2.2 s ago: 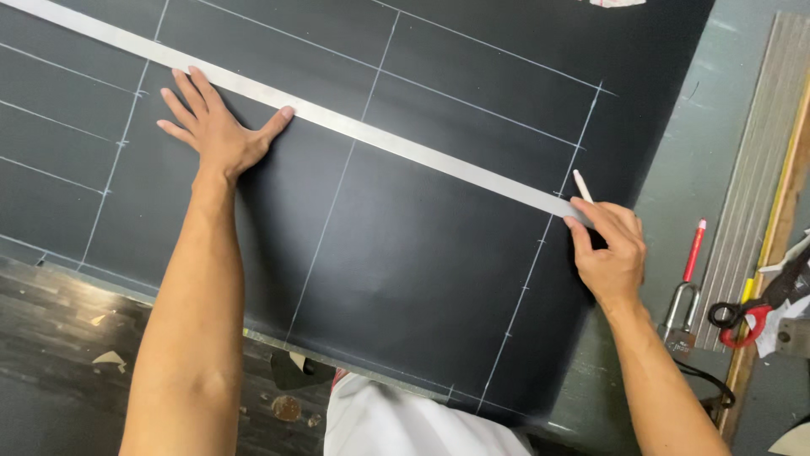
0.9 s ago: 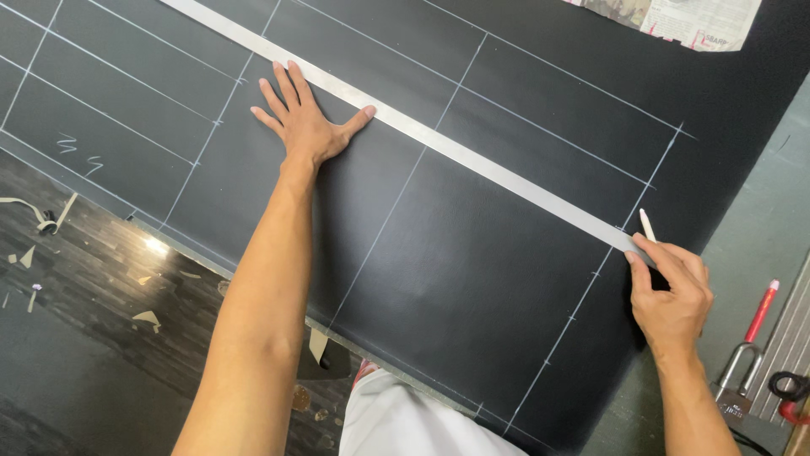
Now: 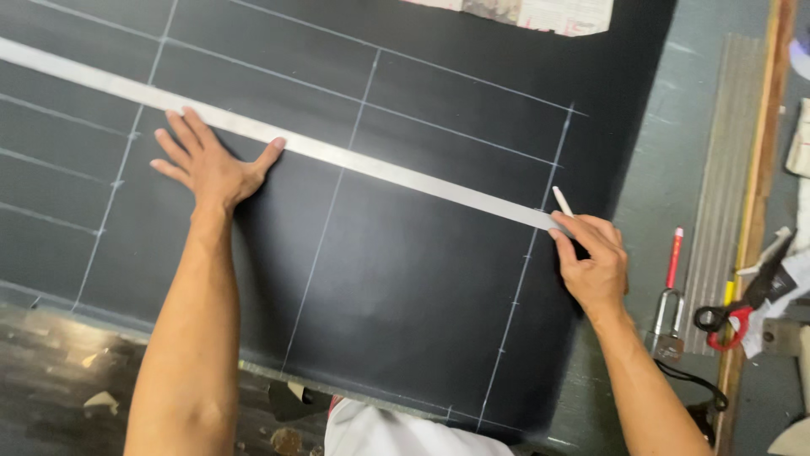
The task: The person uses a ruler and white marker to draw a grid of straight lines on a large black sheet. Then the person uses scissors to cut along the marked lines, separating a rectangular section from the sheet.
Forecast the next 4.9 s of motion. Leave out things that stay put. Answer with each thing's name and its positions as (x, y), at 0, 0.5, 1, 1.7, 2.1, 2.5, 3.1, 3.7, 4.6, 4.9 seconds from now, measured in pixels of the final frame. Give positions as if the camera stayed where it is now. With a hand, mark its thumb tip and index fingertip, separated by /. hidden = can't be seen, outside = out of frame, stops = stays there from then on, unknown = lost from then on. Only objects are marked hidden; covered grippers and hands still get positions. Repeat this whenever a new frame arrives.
long metal ruler: (310, 148) (313, 146) (289, 151) (286, 151) (282, 139) (289, 134) (283, 164) (274, 171) (318, 166) (306, 170)
white marker pencil: (563, 203) (580, 177) (420, 175) (168, 104) (540, 205) (612, 214) outside outside (553, 209) (552, 224)
left hand: (284, 148)/(179, 113) (292, 149)/(186, 115) (296, 160)/(188, 125) (300, 161)/(190, 133) (291, 148)/(181, 115) (287, 144)/(182, 108) (272, 166)/(184, 135) (260, 160)/(180, 127) (259, 169)/(185, 128) (258, 171)/(175, 131)
right hand: (553, 234)/(558, 214) (574, 205)/(573, 185) (436, 180)/(426, 170) (175, 98)/(172, 96) (539, 204)/(534, 195) (627, 228)/(605, 212) outside outside (540, 245)/(547, 219) (539, 257)/(546, 238)

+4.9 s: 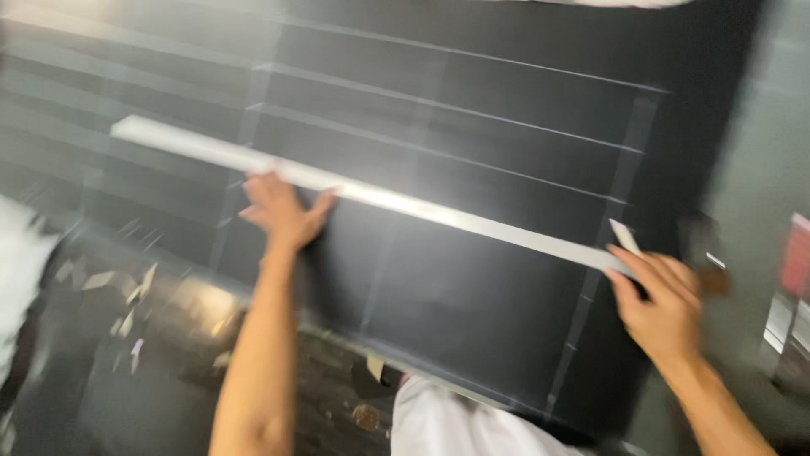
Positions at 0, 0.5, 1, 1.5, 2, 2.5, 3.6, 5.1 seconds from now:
long metal ruler: (367, 194) (367, 189) (372, 194) (372, 193) (372, 193) (383, 198) (376, 208) (376, 205)
white marker pencil: (625, 238) (633, 248) (628, 249) (626, 248) (627, 249) (642, 253) (425, 198) (646, 275)
left hand: (332, 195)/(269, 167) (345, 187)/(277, 161) (348, 193)/(276, 164) (349, 192)/(276, 164) (351, 191)/(276, 164) (360, 199)/(288, 171) (370, 215)/(292, 189) (364, 209)/(287, 184)
right hand: (610, 275)/(618, 254) (616, 281)/(624, 267) (611, 278)/(617, 260) (611, 277)/(616, 260) (610, 277)/(617, 264) (628, 281)/(633, 264) (442, 202)/(428, 191) (647, 279)/(640, 264)

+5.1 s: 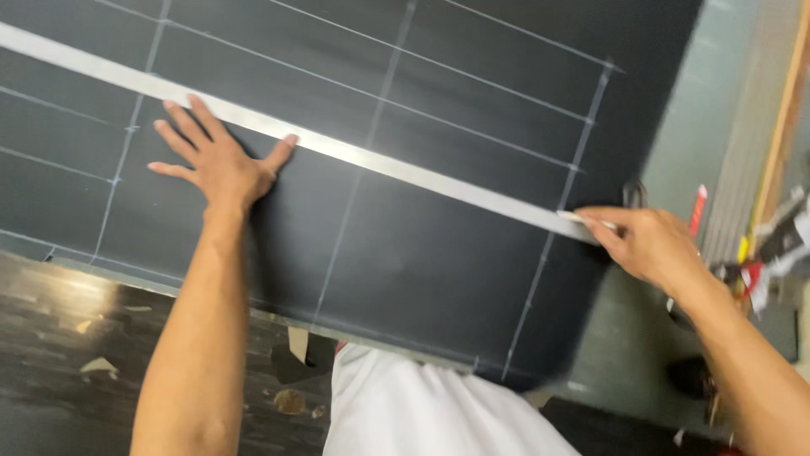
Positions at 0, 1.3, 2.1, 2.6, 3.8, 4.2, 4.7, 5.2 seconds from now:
long metal ruler: (310, 141) (325, 135) (311, 163) (301, 166) (322, 165) (313, 166) (315, 167) (317, 176)
white marker pencil: (582, 219) (594, 193) (575, 232) (570, 236) (570, 241) (567, 242) (563, 241) (578, 249)
left hand: (297, 145)/(183, 102) (298, 133)/(190, 92) (290, 160)/(182, 118) (286, 167)/(183, 125) (289, 166)/(185, 123) (294, 166)/(189, 126) (292, 166)/(189, 126) (291, 179)/(187, 139)
right hand: (584, 223)/(576, 210) (591, 223)/(588, 202) (561, 264)/(568, 251) (557, 266)/(562, 252) (559, 264)/(561, 251) (556, 265)/(558, 255) (551, 265)/(552, 254) (572, 272)/(574, 256)

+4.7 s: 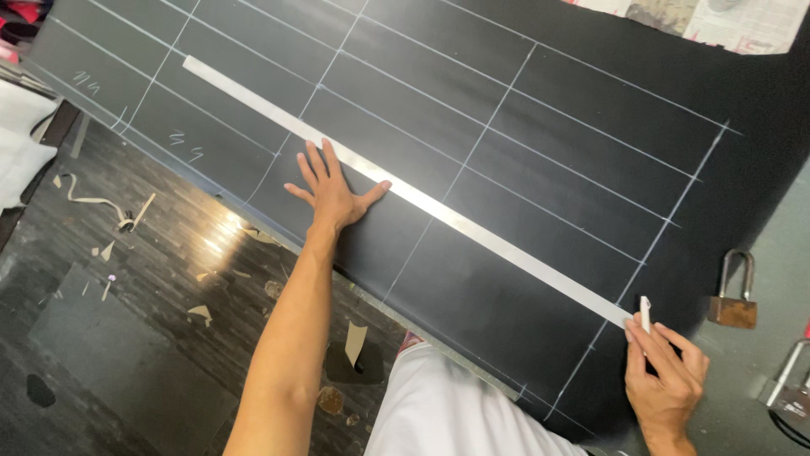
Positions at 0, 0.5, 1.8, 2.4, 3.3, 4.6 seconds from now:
long metal ruler: (408, 191) (408, 198) (361, 211) (400, 213) (400, 229) (388, 238)
white marker pencil: (645, 314) (661, 324) (291, 158) (652, 351) (652, 348) (632, 358)
left hand: (389, 188)/(321, 144) (386, 198)/(317, 154) (388, 229)/(312, 184) (392, 216)/(320, 168) (373, 222)/(305, 177) (368, 235)/(302, 190)
right hand: (628, 336)/(630, 325) (650, 348)/(654, 330) (304, 162)/(299, 159) (656, 361)/(651, 339) (633, 381)/(649, 360) (618, 393)/(633, 373)

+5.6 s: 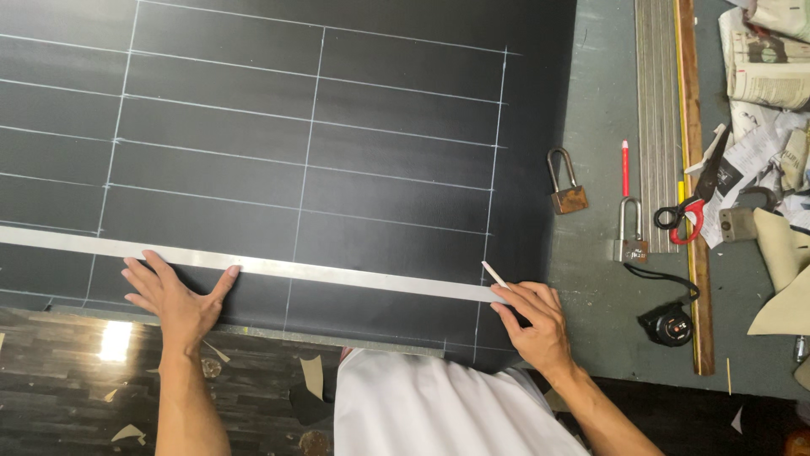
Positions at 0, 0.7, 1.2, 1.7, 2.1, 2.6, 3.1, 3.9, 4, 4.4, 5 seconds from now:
white marker pencil: (494, 275) (492, 268) (493, 273) (495, 270) (491, 271) (492, 269) (490, 275) (490, 280) (490, 281) (498, 271) (374, 270)
left hand: (236, 273)/(144, 256) (237, 264)/(142, 246) (244, 266)/(150, 249) (245, 260)/(152, 244) (244, 258)/(152, 243) (242, 258)/(151, 242) (246, 262)/(149, 245) (247, 264)/(154, 247) (247, 266)/(154, 249) (248, 269)/(156, 253) (260, 277)/(166, 262)
right hand: (493, 308)/(496, 286) (492, 299)/(492, 282) (494, 304)/(494, 286) (495, 300)/(495, 286) (490, 300)/(490, 283) (490, 297)/(490, 281) (488, 298)/(486, 286) (489, 304)/(487, 291) (489, 304)/(487, 292) (500, 297)/(498, 281) (392, 273)/(382, 262)

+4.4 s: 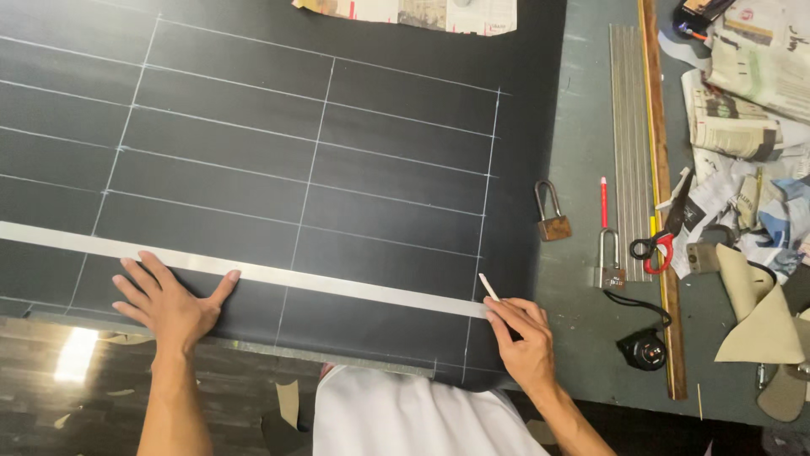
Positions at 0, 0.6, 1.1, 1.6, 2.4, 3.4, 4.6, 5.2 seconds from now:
long metal ruler: (247, 271) (247, 277) (228, 291) (255, 295) (255, 275) (224, 283) (220, 269) (217, 276)
white marker pencil: (489, 289) (367, 282) (305, 290) (168, 268) (527, 329) (329, 350) (272, 338) (238, 335)
left hand: (237, 275)/(141, 255) (248, 284)/(150, 264) (256, 296)/(152, 281) (270, 299)/(172, 281) (266, 287)/(171, 267) (153, 282)/(142, 261) (156, 268)/(146, 248) (153, 272)/(144, 254)
right hand: (490, 315)/(488, 299) (385, 286)/(375, 275) (317, 289)/(308, 281) (186, 269)/(182, 266) (517, 329)/(517, 316) (323, 348)/(328, 335) (262, 342)/(271, 323) (231, 341)/(235, 323)

